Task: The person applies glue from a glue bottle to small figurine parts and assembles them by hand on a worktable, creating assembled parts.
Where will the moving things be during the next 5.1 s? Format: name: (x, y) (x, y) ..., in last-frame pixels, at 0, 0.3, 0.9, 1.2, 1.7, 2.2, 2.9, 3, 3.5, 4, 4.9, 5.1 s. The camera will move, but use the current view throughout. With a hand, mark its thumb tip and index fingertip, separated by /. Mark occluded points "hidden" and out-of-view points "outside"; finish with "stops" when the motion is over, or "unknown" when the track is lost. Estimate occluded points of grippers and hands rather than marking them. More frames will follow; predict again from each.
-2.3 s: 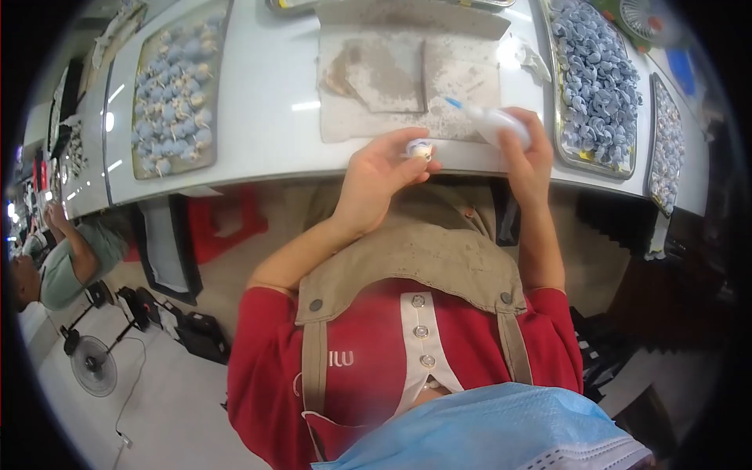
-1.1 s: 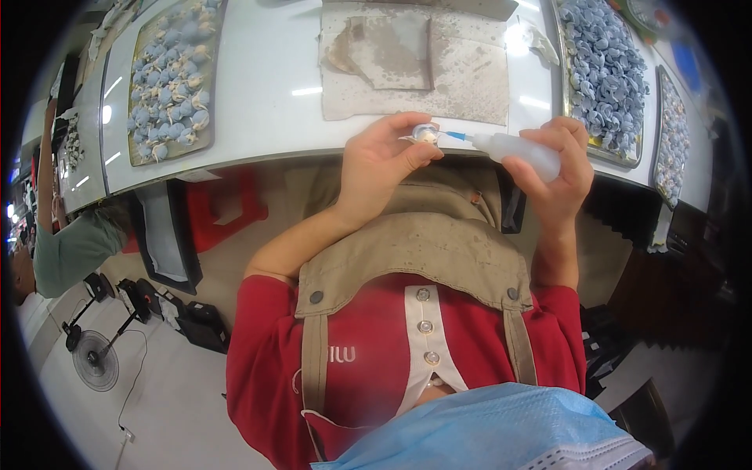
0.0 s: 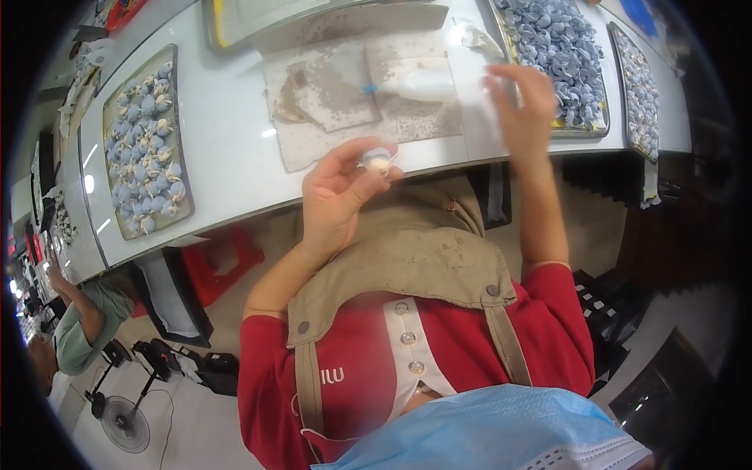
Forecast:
small figurine head: (377, 163) (408, 167) (409, 155) (383, 150) (368, 154) (375, 161) (403, 155) (390, 153) (389, 145) (417, 145) (432, 153) (427, 156)
small blue hair piece: hidden (546, 80) (454, 137) (440, 182) hidden hidden hidden hidden hidden hidden hidden hidden
small blue hair piece: hidden hidden hidden hidden hidden hidden hidden hidden (555, 51) (561, 70) (437, 151) (431, 154)
left hand: (381, 177)/(379, 139) (406, 180)/(408, 147) (411, 171)/(409, 138) (389, 160)/(382, 130) (370, 163)/(367, 132) (378, 175)/(370, 140) (402, 167)/(401, 133) (389, 163)/(388, 131) (389, 153)/(388, 124) (415, 152)/(412, 122) (437, 170)/(438, 136) (430, 167)/(432, 142)
right hand: (488, 83)/(496, 72) (538, 78)/(545, 66) (490, 95)/(494, 85) (453, 174)/(450, 155) (403, 182)/(400, 162) (480, 186)/(478, 169) (563, 73)/(576, 64) (548, 62)/(557, 51) (558, 58)/(560, 49) (563, 78)/(561, 61) (449, 172)/(455, 161) (445, 169)/(449, 157)

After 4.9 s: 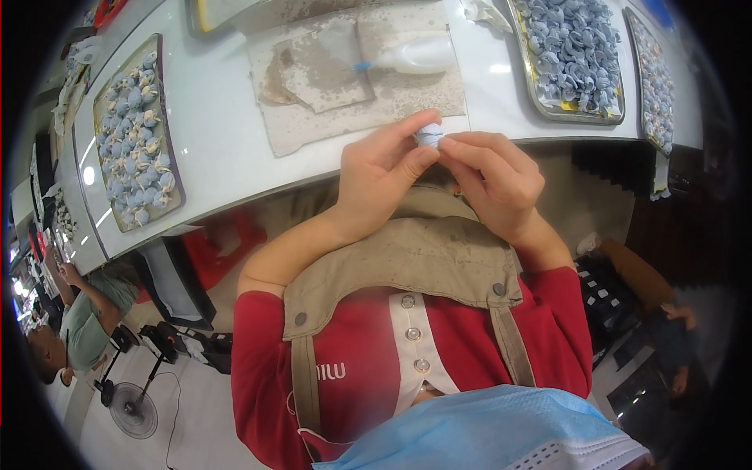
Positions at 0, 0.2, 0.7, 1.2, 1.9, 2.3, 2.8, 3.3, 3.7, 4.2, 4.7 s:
translucent glue bottle with blue nozzle: (417, 56) (417, 56) (417, 56) (417, 56) (417, 56) (417, 56) (417, 56) (417, 56) (420, 61) (484, 133) (470, 160)
small figurine head: (428, 136) (422, 139) (429, 160) (432, 172) (423, 164) (418, 151) (123, 85) hidden hidden hidden hidden
small blue hair piece: (432, 134) (425, 137) (430, 156) (432, 173) (422, 163) (420, 150) (121, 84) hidden hidden hidden hidden
small figurine head: hidden hidden hidden hidden hidden hidden hidden hidden (320, 109) (383, 141) (386, 148)
left hand: (433, 155)/(434, 118) (425, 152)/(427, 124) (426, 174)/(438, 137) (432, 185)/(441, 158) (417, 182)/(428, 145) (415, 172)/(419, 143) (125, 78)/(112, 77) outside (310, 117)/(323, 89) (392, 161)/(385, 123) (397, 168)/(387, 130)
right hand: (447, 157)/(452, 146) (441, 154)/(445, 141) (437, 174)/(419, 118) (437, 187)/(416, 141) (428, 180)/(406, 130) (426, 165)/(407, 121) (482, 84)/(474, 63) (482, 76)/(476, 60) (438, 70)/(435, 36) (493, 135)/(500, 109) (472, 156)/(491, 130)

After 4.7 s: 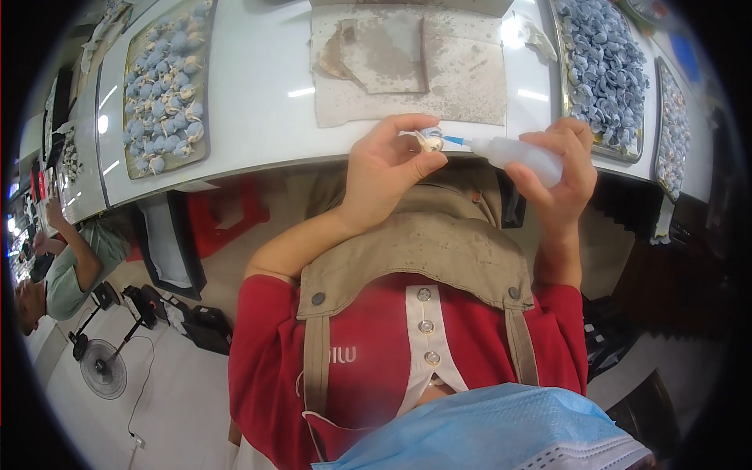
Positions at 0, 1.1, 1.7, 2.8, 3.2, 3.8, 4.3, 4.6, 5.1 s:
translucent glue bottle with blue nozzle: (523, 159) (517, 146) (477, 63) (471, 54) stops
small figurine head: (430, 140) (420, 133) (418, 134) (442, 126) (430, 126) (436, 137) (437, 143) (445, 144) (449, 161)
small blue hair piece: hidden hidden hidden hidden (459, 132) (440, 137) (439, 142) (446, 141) (450, 160)
left hand: (437, 161)/(434, 124) (427, 150)/(421, 118) (405, 131)/(420, 117) (452, 138)/(454, 111) (433, 148)/(429, 103) (442, 153)/(445, 114) (438, 152)/(442, 121) (444, 158)/(453, 126) (449, 177)/(456, 143)
right hand: (509, 162)/(531, 141) (501, 153)/(524, 133) (477, 64)/(486, 57) (544, 93)/(535, 72) (461, 149)/(472, 117) (459, 150)/(461, 137) (458, 151)/(461, 143) (459, 154)/(474, 108) (451, 176)/(436, 128)

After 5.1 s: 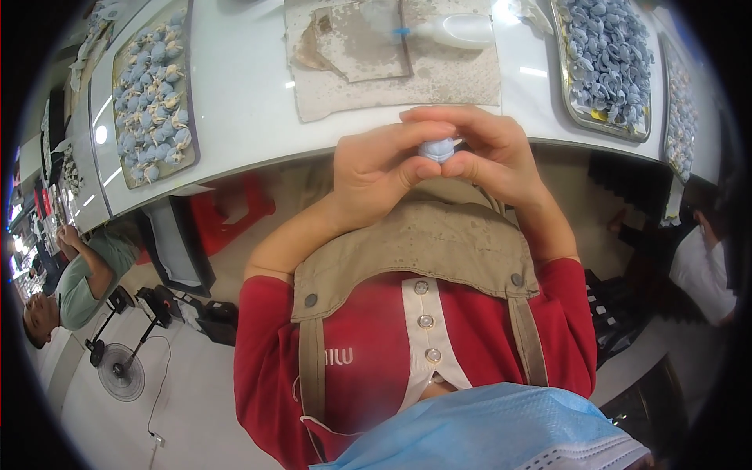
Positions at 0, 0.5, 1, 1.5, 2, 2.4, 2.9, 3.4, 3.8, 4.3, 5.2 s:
translucent glue bottle with blue nozzle: (456, 31) (456, 31) (456, 31) (456, 31) (456, 31) (456, 31) (456, 31) (481, 43) (527, 100) (527, 146) (504, 132)
small figurine head: (437, 149) (438, 155) (437, 146) (426, 142) (175, 49) hidden hidden hidden hidden hidden hidden
small blue hair piece: (438, 148) (439, 156) (438, 144) (426, 142) (177, 46) hidden hidden hidden hidden hidden hidden
small figurine head: hidden hidden hidden hidden hidden hidden hidden (399, 79) (420, 117) (420, 129) (398, 123)
left hand: (438, 167)/(444, 130) (435, 171)/(444, 142) (442, 175)/(446, 124) (430, 160)/(436, 128) (190, 44)/(177, 40) outside outside (419, 96)/(424, 61) (426, 133)/(423, 97) (425, 148)/(423, 112) (403, 135)/(398, 104)
right hand: (441, 166)/(421, 115) (437, 168)/(420, 124) (453, 155)/(432, 108) (440, 150)/(416, 110) (496, 69)/(489, 40) (514, 36)/(511, 23) (470, 23)/(471, 2) (477, 41)/(487, 19) (529, 110)/(537, 87) (515, 151)/(536, 123) (493, 136)/(513, 110)

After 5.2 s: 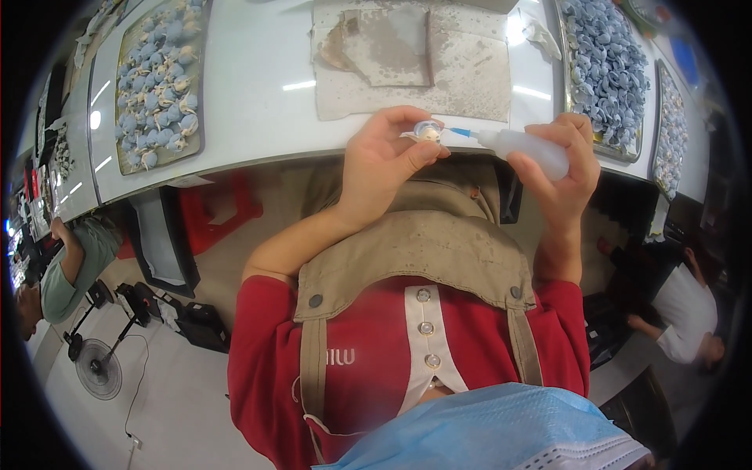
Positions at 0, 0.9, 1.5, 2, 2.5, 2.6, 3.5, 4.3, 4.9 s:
translucent glue bottle with blue nozzle: (528, 152) (539, 146) (556, 154) (519, 77) (479, 70) stops
small figurine head: (428, 133) (435, 129) (461, 133) (454, 135) (447, 128) (453, 133) (460, 134) (470, 151) (477, 169)
small blue hair piece: hidden hidden hidden hidden hidden (584, 18) (468, 133) (471, 148) (478, 171)
left hand: (433, 145)/(428, 115) (436, 136)/(435, 112) (465, 142)/(460, 114) (452, 137)/(453, 116) (442, 131)/(443, 108) (451, 141)/(455, 117) (463, 153)/(462, 110) (467, 161)/(479, 127) (479, 185)/(489, 154)
right hand: (515, 154)/(536, 132) (524, 147)/(545, 128) (539, 151)/(561, 135) (514, 76)/(522, 67) (593, 29)/(597, 24) (582, 29)/(582, 32) (472, 153)/(480, 135) (472, 157)/(487, 109) (476, 184)/(467, 136)

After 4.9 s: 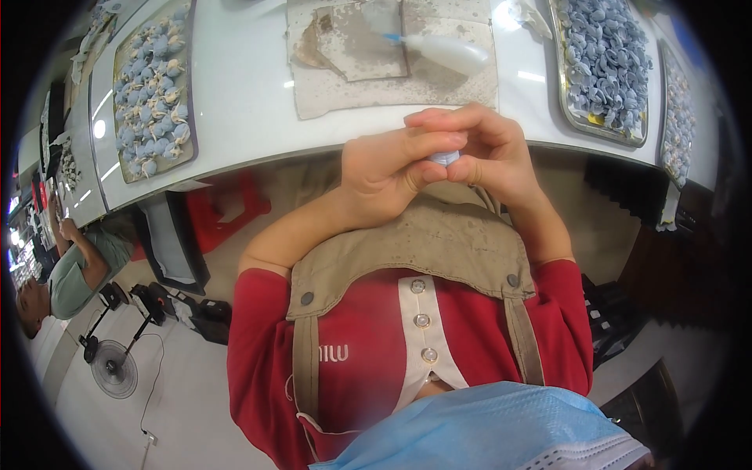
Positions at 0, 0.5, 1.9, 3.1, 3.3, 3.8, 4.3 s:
translucent glue bottle with blue nozzle: (450, 53) (450, 53) (458, 39) (431, 57) (425, 55) (434, 57) (436, 57)
small figurine head: hidden hidden hidden outside outside outside (331, 3)
left hand: (447, 172)/(456, 139) (439, 167)/(452, 141) outside outside outside (343, 7)/outside (345, 11)/outside
right hand: (444, 172)/(429, 122) (441, 169)/(429, 123) (479, 35)/(474, 12) (441, 75)/(448, 45) (437, 75)/(444, 44) (444, 76)/(448, 45) (446, 76)/(450, 46)

